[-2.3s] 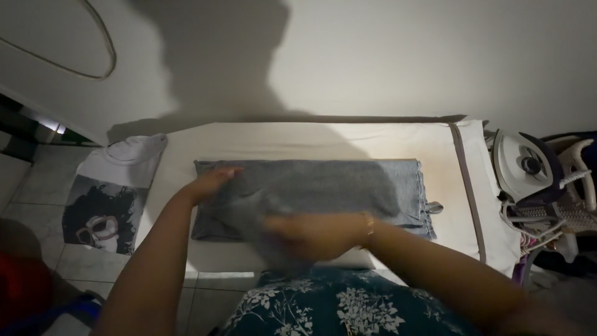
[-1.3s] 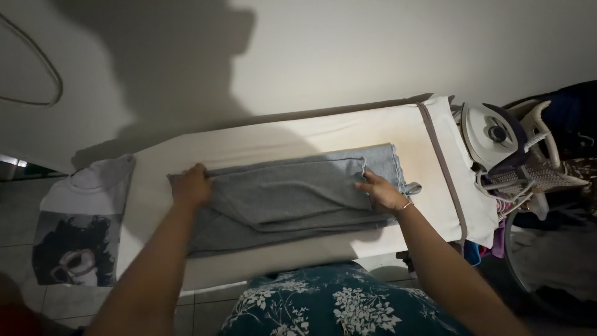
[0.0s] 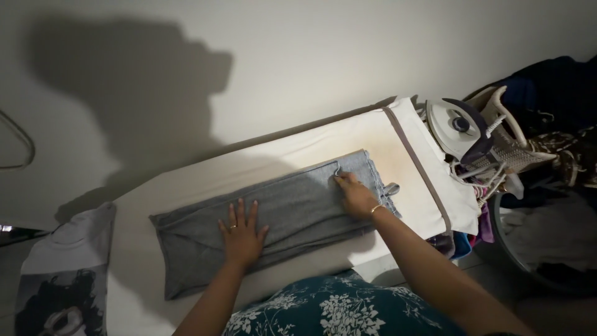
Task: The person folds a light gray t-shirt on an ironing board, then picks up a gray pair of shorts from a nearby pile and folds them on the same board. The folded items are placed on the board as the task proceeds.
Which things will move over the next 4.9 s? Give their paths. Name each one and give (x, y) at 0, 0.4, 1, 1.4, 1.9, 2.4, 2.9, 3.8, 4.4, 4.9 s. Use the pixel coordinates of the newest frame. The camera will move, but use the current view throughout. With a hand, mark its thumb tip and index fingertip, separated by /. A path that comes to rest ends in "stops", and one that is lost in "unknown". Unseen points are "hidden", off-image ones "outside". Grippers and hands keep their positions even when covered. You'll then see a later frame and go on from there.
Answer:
gray shorts: (275, 220) (271, 222) (272, 218) (273, 219) (272, 214) (271, 227) (268, 238) (276, 241) (268, 237) (272, 229)
left hand: (267, 228)/(254, 203) (281, 220)/(274, 197) (171, 221)/(162, 207) (155, 214)/(154, 209) (154, 197)/(146, 206) (158, 224)/(153, 229) (209, 268)/(197, 265) (225, 241)/(224, 235) (158, 238)/(164, 250) (135, 221)/(139, 223)
right hand: (346, 199)/(336, 180) (284, 218)/(280, 194) (328, 195)/(336, 171) (329, 194)/(337, 170) (328, 192)/(335, 168) (296, 217)/(296, 191) (228, 260)/(210, 242) (224, 237)/(217, 226) (215, 256)/(199, 246) (214, 254)/(196, 241)

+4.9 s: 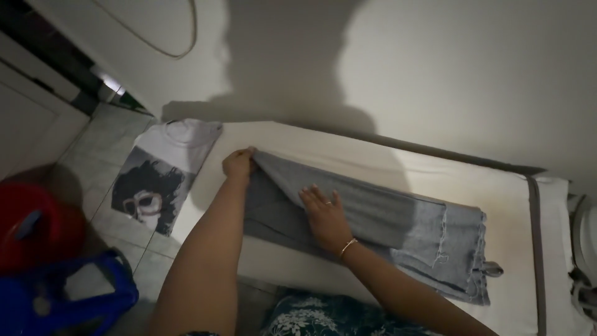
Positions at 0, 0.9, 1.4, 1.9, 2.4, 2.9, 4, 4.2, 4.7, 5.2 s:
gray shorts: (364, 222) (361, 225) (362, 226) (365, 230) (360, 231) (351, 229) (315, 223) (311, 221) (322, 209) (318, 203)
left hand: (251, 150)/(252, 154) (331, 202)/(329, 185) (338, 231)/(345, 227) (373, 223)/(374, 208) (380, 243)/(384, 215) (406, 242)/(399, 211) (275, 187)/(300, 179) (266, 187)/(290, 178) (257, 174)/(275, 171) (350, 221)/(358, 202)
right hand: (310, 215)/(301, 195) (462, 301)/(460, 277) (496, 299)/(482, 290) (428, 235)/(430, 225) (471, 272)/(493, 257) (448, 253)/(485, 258) (335, 208)/(354, 166) (346, 208)/(352, 180) (342, 233)/(348, 206) (343, 231)/(357, 204)

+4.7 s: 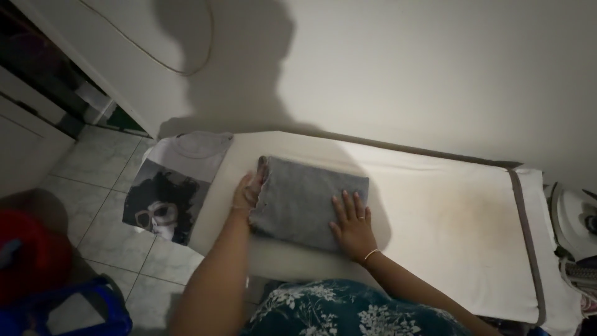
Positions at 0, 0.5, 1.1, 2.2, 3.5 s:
gray shorts: (310, 203) (306, 199) (305, 205) (383, 209) (372, 207)
left hand: (244, 175)/(261, 170) (339, 213)/(344, 194) (290, 195)/(271, 178) (335, 207)/(339, 208) (346, 230)/(338, 196)
right hand: (331, 225)/(335, 198) (332, 223)/(344, 196) (333, 222)/(354, 196) (338, 247)/(340, 220) (383, 214)/(394, 191)

